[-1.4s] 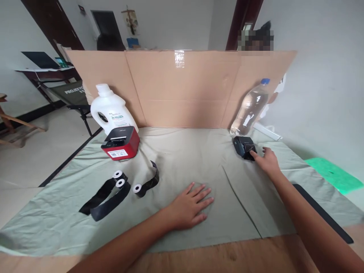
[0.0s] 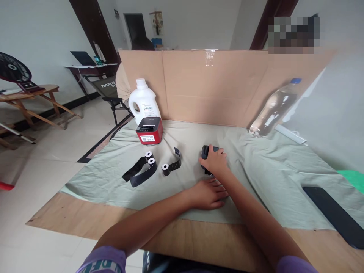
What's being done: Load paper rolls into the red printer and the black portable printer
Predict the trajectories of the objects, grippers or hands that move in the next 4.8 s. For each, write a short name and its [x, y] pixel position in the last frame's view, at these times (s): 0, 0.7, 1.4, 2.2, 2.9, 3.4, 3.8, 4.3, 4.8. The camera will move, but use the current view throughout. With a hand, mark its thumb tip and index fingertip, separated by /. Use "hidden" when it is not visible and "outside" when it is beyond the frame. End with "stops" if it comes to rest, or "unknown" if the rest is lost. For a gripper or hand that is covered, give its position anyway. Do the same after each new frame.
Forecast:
left hand: [224, 204]/[232, 197] [200, 161]/[202, 152] [198, 164]/[201, 151] [199, 163]/[202, 151] [196, 164]/[200, 152] [200, 159]/[200, 152] [205, 161]/[201, 152] [202, 158]/[201, 152] [200, 157]/[201, 152]
right hand: [200, 158]/[211, 147] [221, 153]/[217, 148] [221, 153]/[217, 148] [221, 153]/[216, 150] [221, 153]/[216, 150] [221, 153]/[217, 149] [220, 143]/[216, 147] [212, 155]/[209, 151] [214, 149]/[213, 148]

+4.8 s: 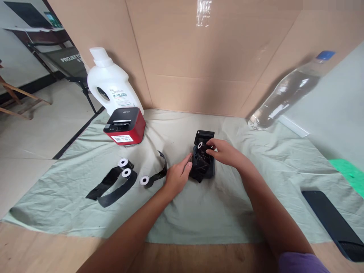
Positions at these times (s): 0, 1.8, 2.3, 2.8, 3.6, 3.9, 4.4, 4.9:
black portable printer: [203, 161] [201, 154] [203, 157] [205, 162] [203, 160] stops
black paper roll with white end: [124, 164] [121, 164] [120, 159] [187, 155] [204, 150] stops
black paper roll with white end: [204, 147] hidden hidden [148, 148] stops
right hand: [208, 150]/[206, 149] [122, 163]/[127, 165] [118, 160]/[122, 163] [188, 153]/[182, 144] [203, 148]/[197, 145] [200, 151]/[195, 148] [202, 151]/[198, 150] [201, 152]/[199, 151]

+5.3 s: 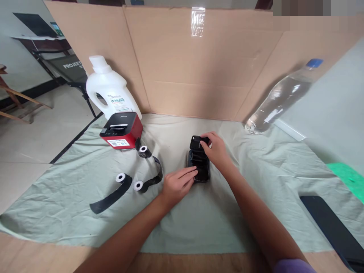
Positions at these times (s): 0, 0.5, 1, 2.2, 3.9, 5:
red printer with black lid: [122, 131] [122, 131] [122, 131] [122, 131] [165, 123] [202, 151]
black portable printer: [198, 162] [199, 167] [199, 165] [265, 147] stops
left hand: [192, 176]/[199, 173] [193, 182]/[200, 180] [182, 173]/[193, 160] [261, 160]/[254, 144] [152, 135]/[142, 114] [200, 167]/[185, 144]
right hand: [204, 141]/[201, 138] [206, 158]/[205, 150] [204, 161]/[202, 150] [281, 150]/[272, 144] [164, 143]/[179, 112] [201, 165]/[218, 144]

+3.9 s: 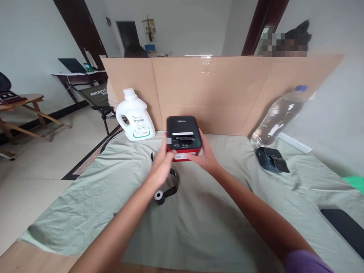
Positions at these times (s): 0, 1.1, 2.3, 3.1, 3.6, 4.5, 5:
red printer with black lid: [183, 139] [214, 163] stops
left hand: [175, 149]/[166, 132] [215, 179]/[199, 157] [213, 181]/[198, 157] [213, 184]/[199, 160] [209, 183]/[204, 164] [201, 170]/[202, 164] [201, 169]/[201, 165]
right hand: [184, 156]/[195, 129] [216, 177]/[229, 156] [217, 178]/[232, 159] stops

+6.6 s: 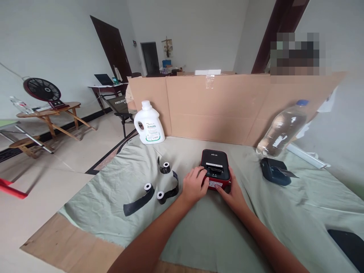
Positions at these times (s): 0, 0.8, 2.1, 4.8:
left hand: [207, 178]/[209, 171] [205, 175]/[204, 167] [200, 169]/[200, 174] [196, 168]/[197, 167]
right hand: [217, 184]/[229, 166] [217, 184]/[228, 166] [222, 183]/[228, 166] [161, 175]/[155, 172]

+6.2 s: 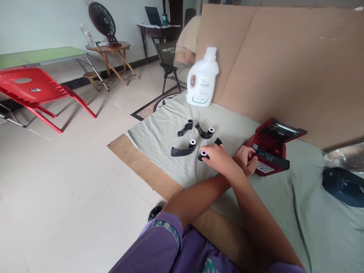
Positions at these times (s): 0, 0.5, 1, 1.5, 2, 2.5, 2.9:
red printer with black lid: [271, 152] [272, 156] [273, 161] [273, 154] [273, 156] [270, 156] [270, 155]
black paper roll with white end: [203, 155] [215, 145] [274, 136] [266, 151] [270, 156] [272, 157] hidden
right hand: [205, 156]/[202, 156] [217, 142]/[216, 140] [286, 133]/[283, 134] [274, 147]/[276, 146] [279, 144]/[274, 148] [296, 146]/[290, 146] [285, 156]/[287, 145]

